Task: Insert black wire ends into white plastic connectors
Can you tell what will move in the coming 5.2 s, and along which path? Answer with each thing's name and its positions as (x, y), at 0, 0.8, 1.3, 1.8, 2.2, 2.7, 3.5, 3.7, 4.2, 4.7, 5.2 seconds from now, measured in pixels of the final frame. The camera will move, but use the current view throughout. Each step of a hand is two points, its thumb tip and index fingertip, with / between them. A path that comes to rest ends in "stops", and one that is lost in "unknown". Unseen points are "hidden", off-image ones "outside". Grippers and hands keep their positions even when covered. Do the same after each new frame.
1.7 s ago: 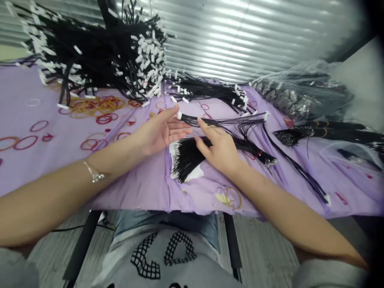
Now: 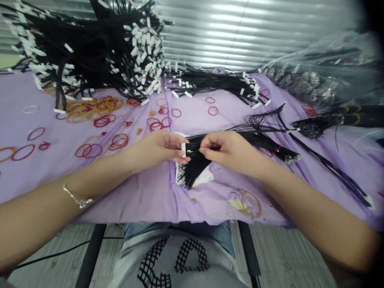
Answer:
black wire harness with white connectors: (240, 130) (245, 128) (246, 128) (249, 128) (252, 128) (247, 129) (241, 128) (243, 128) (246, 127) (248, 126) (249, 126)
left hand: (188, 157)/(193, 150) (192, 157)/(196, 148) (190, 157)/(198, 151) (193, 158)/(203, 153) (191, 153)/(196, 151) (188, 142)/(191, 146) (182, 134)/(183, 136) (183, 137)/(184, 138) (188, 140)/(189, 142) (194, 146)/(195, 146) (194, 144)/(193, 147)
right hand: (204, 152)/(204, 156) (204, 151)/(202, 154) (202, 152)/(200, 155) (198, 149)/(197, 154) (197, 150)/(197, 155) (198, 145)/(195, 145) (199, 152)/(198, 153) (202, 148)/(199, 149) (205, 147)/(204, 151) (208, 149)/(205, 153) (209, 147)/(206, 151)

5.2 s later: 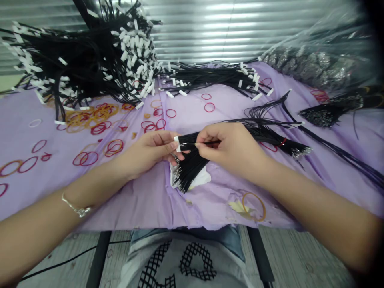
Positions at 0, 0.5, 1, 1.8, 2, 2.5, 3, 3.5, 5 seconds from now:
left hand: (185, 145)/(185, 148) (186, 146)/(187, 149) (184, 147)/(188, 149) (186, 151)/(190, 152) (185, 151)/(190, 151) (186, 156)/(191, 153) (187, 155)/(188, 154) (180, 141)/(181, 144) (181, 144)/(184, 147)
right hand: (202, 147)/(199, 151) (201, 147)/(199, 152) (201, 148)/(200, 153) (198, 150)/(197, 155) (197, 148)/(196, 153) (191, 149)/(191, 154) (191, 148)/(191, 152) (192, 163)/(192, 165) (200, 146)/(201, 150)

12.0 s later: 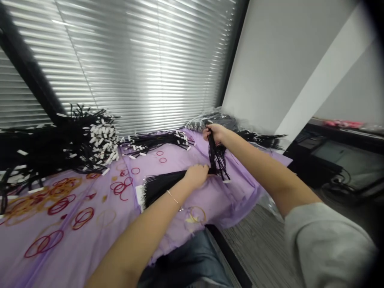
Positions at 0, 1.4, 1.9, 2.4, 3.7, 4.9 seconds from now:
black wire harness with white connectors: (216, 152) hidden hidden hidden (277, 130) (220, 142)
banded bundle of black wires: (174, 178) (175, 181) (172, 183) (176, 180) (182, 178) (182, 178)
left hand: (209, 175)/(206, 170) (210, 173)/(206, 168) (209, 174)/(205, 168) (209, 175)/(204, 169) (241, 149)/(244, 145) (187, 159)/(193, 168)

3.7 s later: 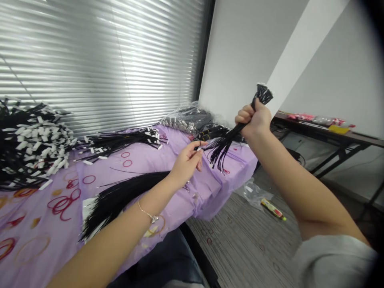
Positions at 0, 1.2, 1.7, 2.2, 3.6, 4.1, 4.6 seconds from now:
black wire harness with white connectors: (240, 128) (158, 151) (177, 149) hidden hidden hidden hidden
left hand: (203, 151)/(207, 146) (116, 175)/(128, 184) (111, 166)/(126, 169) (92, 162)/(86, 156) unknown
right hand: (261, 85)/(258, 110) (136, 164)/(146, 172) (153, 149)/(160, 154) unknown

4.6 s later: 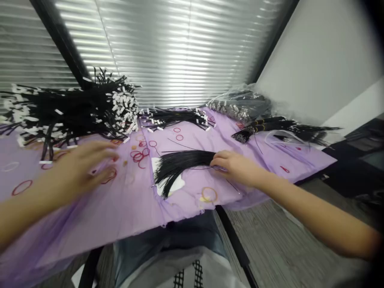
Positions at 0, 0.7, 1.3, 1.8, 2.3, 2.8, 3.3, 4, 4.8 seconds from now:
banded bundle of black wires: (192, 158) (198, 156) (200, 158) (210, 161) (210, 155) (204, 134) (193, 145) (188, 161) (193, 170)
left hand: (124, 165)/(127, 158) (191, 168)/(194, 167) (207, 152)/(205, 148) (208, 166)/(212, 159) (210, 162)/(212, 157) (200, 139)/(203, 136) (176, 160)/(175, 160) (175, 168)/(171, 167) (183, 177)/(175, 174)
right hand: (215, 171)/(210, 168) (217, 162)/(216, 164) (226, 167)/(224, 153) (223, 171)/(223, 165) (230, 158)/(232, 160) (235, 140)/(234, 137) (241, 150)/(237, 149) (219, 162)/(219, 160) (223, 172)/(226, 170)

